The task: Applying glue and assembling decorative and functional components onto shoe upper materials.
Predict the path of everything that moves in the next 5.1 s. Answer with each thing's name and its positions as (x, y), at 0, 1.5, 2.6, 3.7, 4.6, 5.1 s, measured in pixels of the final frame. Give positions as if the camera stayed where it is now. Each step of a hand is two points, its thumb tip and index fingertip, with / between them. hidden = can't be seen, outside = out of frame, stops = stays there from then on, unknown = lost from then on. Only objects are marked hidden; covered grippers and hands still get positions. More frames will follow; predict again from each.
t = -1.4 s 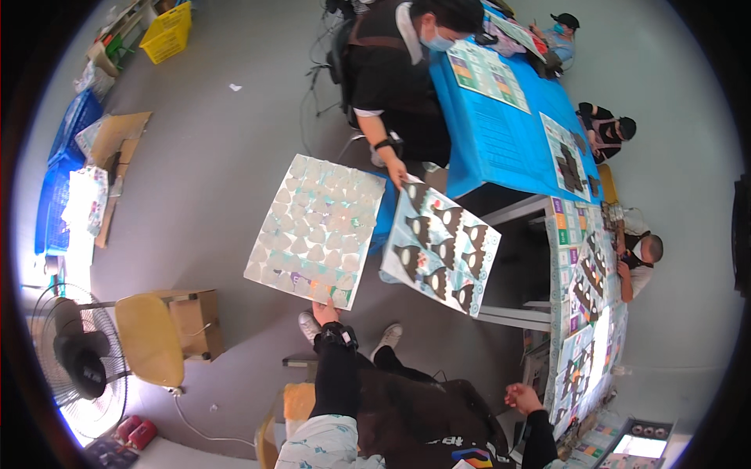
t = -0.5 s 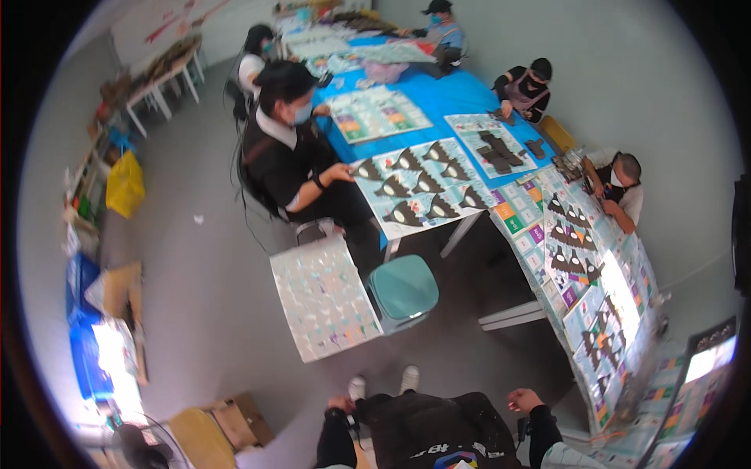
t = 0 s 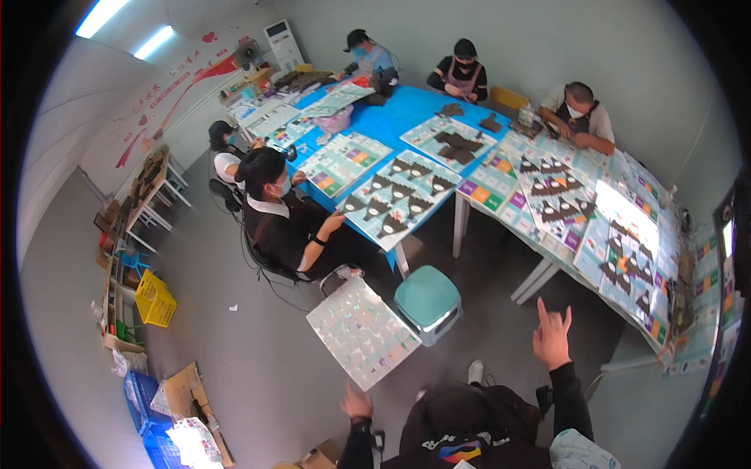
printed sheet with nine brown shoe uppers: (554, 190) (554, 190) (554, 190) (583, 204) (636, 267) (631, 269)
left hand: (367, 396)/(347, 384) (598, 296)/(598, 285) (539, 252)/(531, 260) (571, 252)/(573, 254) (624, 321)/(622, 308) (626, 317)/(632, 300)
right hand: (538, 337)/(542, 304) (638, 344)/(640, 343) (632, 324)/(637, 318) (648, 350)/(648, 352) (660, 303)/(668, 299) (658, 319)/(656, 314)

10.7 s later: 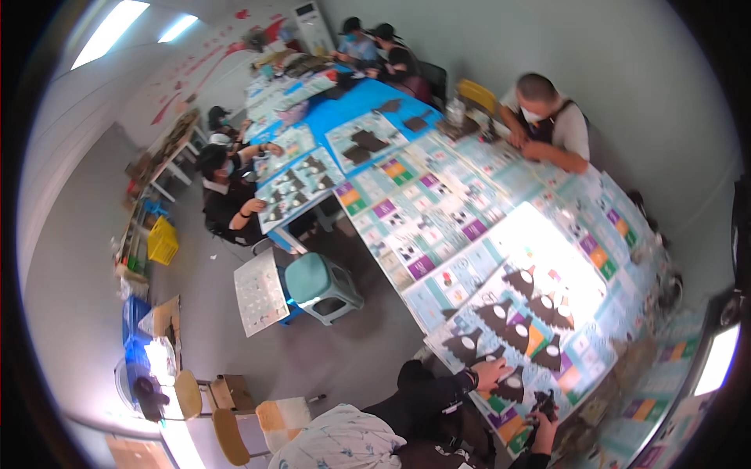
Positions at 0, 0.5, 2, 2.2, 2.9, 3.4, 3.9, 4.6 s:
black and red glue spray gun: (544, 407) (545, 389) (543, 411) (532, 392) (523, 387) (517, 383) (505, 368) (506, 367)
left hand: (497, 386)/(511, 369) (407, 340)/(406, 339) (414, 288)/(416, 274) (442, 300)/(443, 308) (525, 237)/(519, 225) (452, 339)/(464, 327) (466, 359)/(486, 343) (466, 358)/(486, 343)
right hand: (539, 415)/(542, 409) (544, 397)/(538, 401) (534, 418)/(534, 415) (520, 396)/(526, 390) (513, 392)/(525, 384) (504, 391)/(511, 387) (498, 376)/(497, 374) (496, 372)/(499, 373)

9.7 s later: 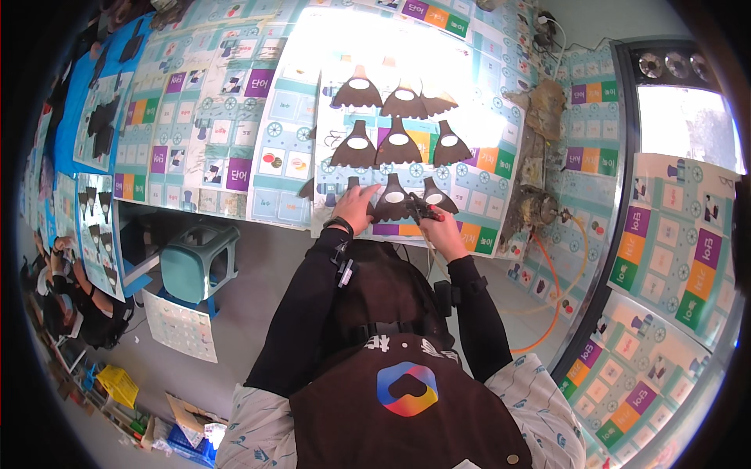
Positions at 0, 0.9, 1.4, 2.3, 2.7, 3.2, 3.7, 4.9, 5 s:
black and red glue spray gun: (422, 208) (425, 205) (416, 207) (388, 202) (376, 210) (383, 207) (387, 207) (374, 207) (373, 208)
left hand: (369, 218)/(378, 186) (358, 216)/(364, 195) (342, 213)/(334, 201) (338, 213)/(335, 197) stops
right hand: (424, 224)/(423, 220) (422, 220)/(423, 217) (415, 226)/(414, 221) (387, 217)/(390, 209) (378, 224)/(379, 216) (385, 223)/(386, 214) (390, 222)/(391, 211) (379, 219)/(378, 210) (377, 220)/(376, 212)

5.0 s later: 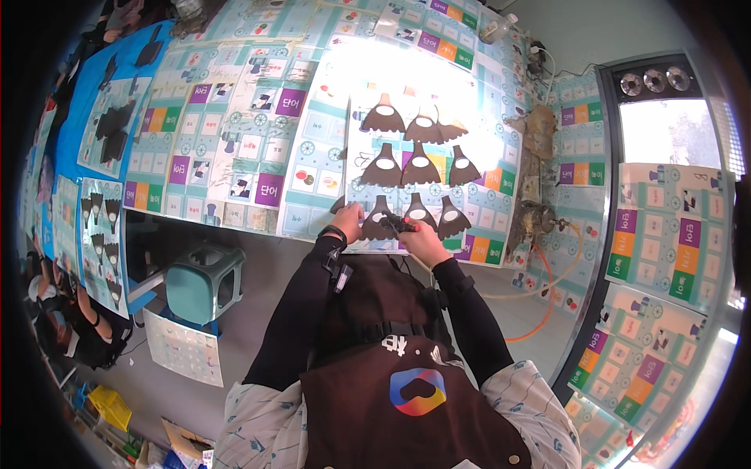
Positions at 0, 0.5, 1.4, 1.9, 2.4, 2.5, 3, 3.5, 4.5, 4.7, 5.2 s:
black and red glue spray gun: (399, 224) (403, 225) (413, 224) (423, 224) (411, 225) (410, 226) (425, 189) (413, 168) stops
left hand: (359, 228)/(359, 216) (360, 226)/(358, 216) (358, 227)/(358, 216) (360, 212)/(355, 204) (353, 200)/(345, 191) (353, 200)/(345, 192) (365, 186)/(358, 176) stops
right hand: (404, 235)/(401, 227) (408, 238)/(406, 233) (416, 239)/(413, 232) (429, 235)/(426, 234) (418, 235)/(415, 229) (418, 236)/(415, 230) (427, 204)/(425, 201) (412, 181)/(410, 175) (411, 183)/(409, 182) (410, 184)/(407, 182) (416, 183)/(413, 179)

